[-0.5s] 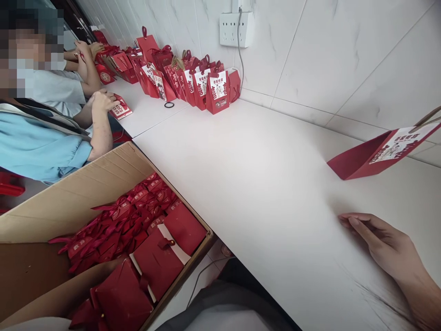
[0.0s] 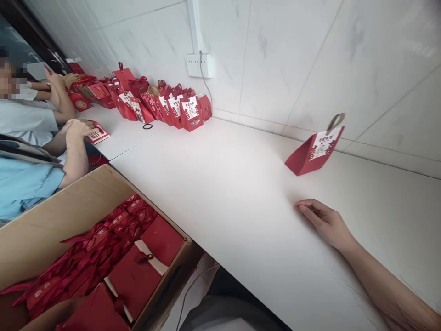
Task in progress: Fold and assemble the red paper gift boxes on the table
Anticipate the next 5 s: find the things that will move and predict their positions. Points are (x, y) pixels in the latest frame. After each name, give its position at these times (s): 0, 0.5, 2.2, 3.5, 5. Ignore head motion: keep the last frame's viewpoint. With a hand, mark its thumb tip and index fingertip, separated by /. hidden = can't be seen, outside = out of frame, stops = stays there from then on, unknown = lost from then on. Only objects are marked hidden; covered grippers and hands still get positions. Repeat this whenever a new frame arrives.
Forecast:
red gift box with white label and gold loop handle: (314, 153) (315, 154) (311, 159) (311, 153) (307, 172)
right hand: (301, 207)/(297, 206) (310, 144)/(305, 132) (338, 164)/(322, 162) (338, 168)/(334, 156) (345, 172)/(328, 165)

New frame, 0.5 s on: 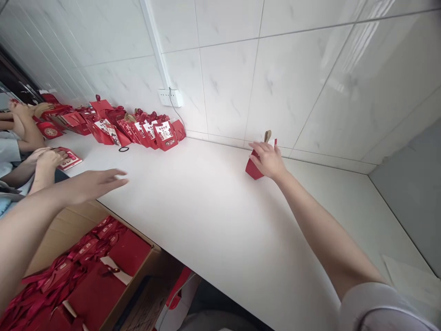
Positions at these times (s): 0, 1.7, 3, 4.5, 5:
red gift box with white label and gold loop handle: (260, 163) (262, 167) (261, 162) (260, 178) (260, 178)
left hand: (132, 171)/(129, 172) (242, 162)/(250, 163) unknown
right hand: (253, 156)/(249, 148) (276, 169)/(269, 169) (275, 172)/(275, 163) (277, 175)/(270, 171) (277, 175)/(270, 171)

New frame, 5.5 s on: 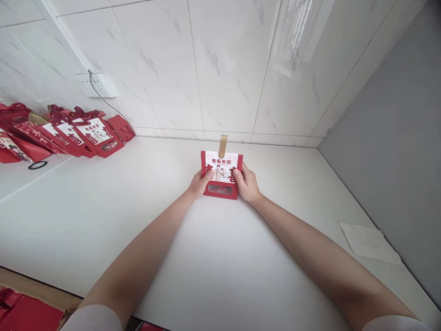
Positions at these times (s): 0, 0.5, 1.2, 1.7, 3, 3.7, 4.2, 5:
red gift box with white label and gold loop handle: (221, 175) (222, 175) (226, 164) (216, 166) (216, 164) (222, 165) (212, 159) (213, 160)
left hand: (213, 170)/(218, 168) (212, 170)/(218, 167) (228, 185)/(206, 155) (209, 168)/(216, 158) (207, 165)/(218, 159) (211, 167)/(215, 159) (199, 160)/(211, 157) (200, 160)/(211, 157)
right hand: (234, 170)/(229, 166) (235, 170)/(229, 166) (235, 167)/(238, 160) (226, 177)/(225, 156) (226, 174)/(226, 158) (226, 175)/(232, 155) (229, 172)/(226, 161) (229, 173)/(226, 162)

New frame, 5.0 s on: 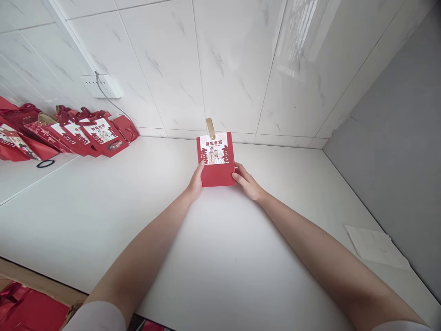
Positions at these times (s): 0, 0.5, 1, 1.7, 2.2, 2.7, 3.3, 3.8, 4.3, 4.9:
red gift box with white label and gold loop handle: (216, 160) (223, 167) (215, 182) (221, 170) (222, 170) (227, 170) (221, 146) (234, 194) (233, 189) (230, 189)
left hand: (204, 160)/(214, 157) (209, 164)/(218, 159) (207, 173)/(206, 152) (230, 186)/(224, 171) (234, 188)/(230, 184) (235, 194)/(237, 190) (209, 178)/(199, 157) (213, 192)/(209, 169) (234, 211)/(212, 167) (234, 211)/(222, 178)
right hand: (232, 173)/(229, 162) (229, 178)/(228, 164) (236, 176)/(236, 160) (250, 166)/(244, 155) (250, 188)/(269, 192) (242, 184)/(243, 172) (242, 165)/(249, 174) (232, 187)/(230, 170) unknown

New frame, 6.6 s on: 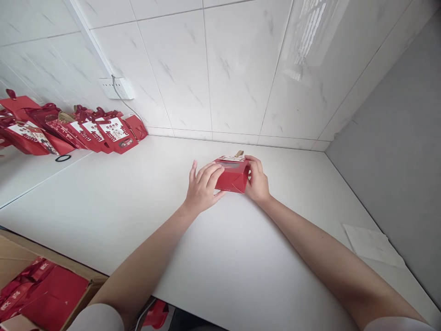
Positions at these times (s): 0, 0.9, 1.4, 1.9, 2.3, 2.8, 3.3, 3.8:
red gift box with white label and gold loop handle: (232, 175) (227, 162) (222, 168) (214, 180) (217, 173) (220, 182) (217, 195) (217, 196)
left hand: (225, 186)/(225, 168) (218, 176)/(219, 170) (212, 174)/(206, 159) (200, 172)/(203, 158) (205, 169)/(199, 154) (210, 171)/(208, 162) (215, 175)/(214, 184) (216, 175)/(212, 186)
right hand: (243, 175)/(241, 164) (234, 172)/(233, 161) (232, 174)/(232, 162) (221, 194)/(223, 177) (225, 184)/(224, 170) (229, 184)/(232, 162) (228, 184)/(218, 172) (230, 187)/(218, 178)

